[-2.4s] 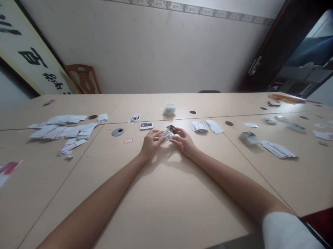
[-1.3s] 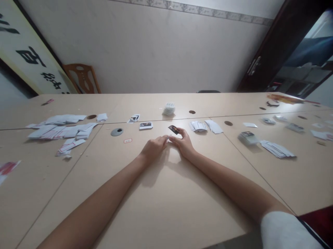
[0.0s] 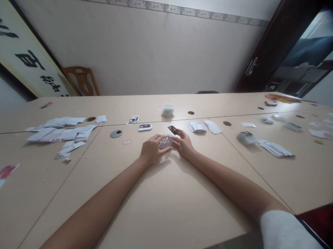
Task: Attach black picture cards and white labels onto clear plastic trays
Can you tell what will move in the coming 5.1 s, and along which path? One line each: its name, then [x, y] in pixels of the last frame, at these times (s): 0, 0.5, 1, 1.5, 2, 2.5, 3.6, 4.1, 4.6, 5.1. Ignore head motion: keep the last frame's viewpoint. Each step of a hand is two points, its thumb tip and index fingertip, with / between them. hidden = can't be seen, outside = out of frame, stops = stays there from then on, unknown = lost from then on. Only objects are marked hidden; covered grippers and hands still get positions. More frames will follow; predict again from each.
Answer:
left hand: [170, 147]/[167, 138] [167, 143]/[168, 138] [166, 140]/[168, 139] [164, 138]/[166, 138] [163, 138]/[163, 136] [167, 145]/[168, 138] [167, 142]/[161, 135] [166, 143]/[161, 136] [166, 143]/[160, 136] [167, 140]/[162, 136]
right hand: [172, 136]/[176, 129] [172, 136]/[176, 131] [172, 137]/[177, 131] [172, 136]/[176, 131] [172, 137]/[178, 130] [170, 140]/[176, 130] [171, 139]/[175, 130] [171, 139]/[175, 130] [170, 140]/[174, 130] [178, 130]/[180, 130]

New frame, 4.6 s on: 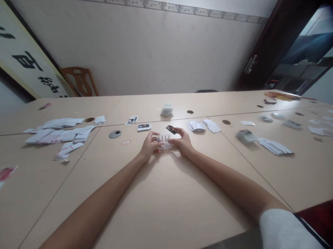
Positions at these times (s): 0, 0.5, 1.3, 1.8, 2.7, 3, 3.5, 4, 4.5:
black picture card: [171, 129] [176, 130] [168, 141] stops
left hand: [164, 143]/[159, 136] [166, 140]/[160, 136] [166, 141]/[166, 138] [167, 140]/[164, 139] stops
right hand: [169, 140]/[173, 129] [177, 130]/[178, 130] [170, 138]/[171, 140] stops

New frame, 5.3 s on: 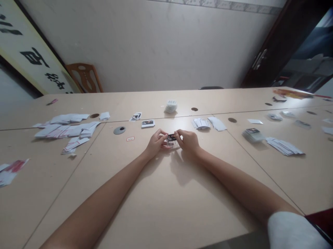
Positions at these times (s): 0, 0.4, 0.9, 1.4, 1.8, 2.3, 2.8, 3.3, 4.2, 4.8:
right hand: [176, 132]/[177, 139] [176, 133]/[178, 139] [177, 131]/[180, 136] [177, 132]/[179, 136] [178, 131]/[179, 136] [178, 132]/[179, 136] [178, 132]/[179, 137] [178, 132]/[179, 136] [178, 130]/[178, 134] [176, 133]/[175, 132]

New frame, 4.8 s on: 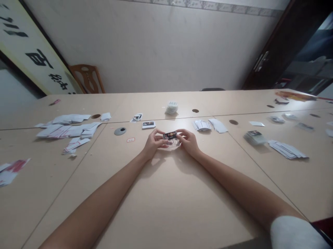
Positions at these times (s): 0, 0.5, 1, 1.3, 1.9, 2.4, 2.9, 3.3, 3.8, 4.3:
clear plastic tray: [172, 140] [172, 140] [174, 141] [172, 142] [173, 141] [169, 135] [170, 136] [204, 126] [256, 132] hidden
black picture card: [171, 136] [171, 137] [173, 137] [172, 139] [173, 138] [168, 132] [170, 133] [200, 123] [255, 130] hidden
left hand: [169, 141]/[164, 135] [167, 136]/[164, 135] [169, 136]/[165, 137] [172, 138]/[167, 139] [170, 136]/[166, 137] [165, 132]/[162, 132] [167, 134]/[163, 132] [161, 132]/[158, 132] [154, 133]/[154, 132] [146, 131]/[148, 126]
right hand: [177, 135]/[175, 133] [177, 133]/[177, 134] [177, 132]/[177, 134] [174, 135]/[175, 138] [177, 133]/[176, 136] [174, 135]/[178, 129] [168, 142]/[177, 128] [199, 130]/[209, 117] [252, 133]/[266, 125] unknown

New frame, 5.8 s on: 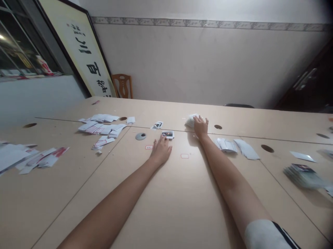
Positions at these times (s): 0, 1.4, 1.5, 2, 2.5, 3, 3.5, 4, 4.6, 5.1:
black picture card: [167, 134] hidden hidden [188, 145] [190, 144] [189, 147] [191, 148] [192, 150] [192, 149] [188, 147]
clear plastic tray: [193, 119] [188, 155] [190, 156] stops
clear plastic tray: [190, 123] [194, 134] stops
left hand: [170, 146]/[170, 139] [180, 147]/[185, 146] [183, 149]/[186, 150] [186, 153]/[191, 153] [186, 150]/[188, 148] [188, 152]/[189, 151] [188, 152]/[191, 152] [189, 153]/[191, 154] [187, 153]/[189, 154] [186, 151]/[186, 152]
right hand: [197, 122]/[193, 118] [196, 148]/[193, 155] [196, 147]/[193, 153] [192, 152]/[192, 151] [192, 151]/[192, 151] [191, 153]/[191, 155] [192, 153]/[192, 153] [192, 153]/[190, 154] stops

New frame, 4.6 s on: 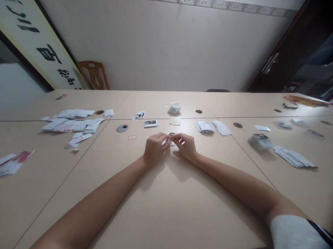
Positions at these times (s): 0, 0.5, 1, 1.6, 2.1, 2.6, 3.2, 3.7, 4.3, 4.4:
black picture card: [172, 134] [168, 133] [168, 133] [166, 133] [164, 129] [160, 131] [163, 132] [172, 136] [180, 133] [180, 134]
white card backing paper: hidden hidden [170, 135] [171, 134] [178, 130] [200, 124] [200, 125] [203, 127] stops
left hand: [169, 139]/[170, 139] [168, 137]/[168, 139] [164, 135]/[165, 136] [162, 134]/[162, 135] [156, 131]/[157, 133] [157, 131]/[158, 133] [159, 133]/[160, 134] [169, 139]/[171, 139] [167, 139]/[166, 129] [169, 141]/[166, 130]
right hand: [173, 139]/[171, 141] [174, 139]/[172, 141] [176, 137]/[175, 138] [178, 135]/[177, 136] [185, 132]/[186, 132] [200, 127]/[203, 127] [197, 123]/[198, 125] [175, 132]/[172, 136] [180, 133]/[181, 133] [179, 133]/[181, 133]

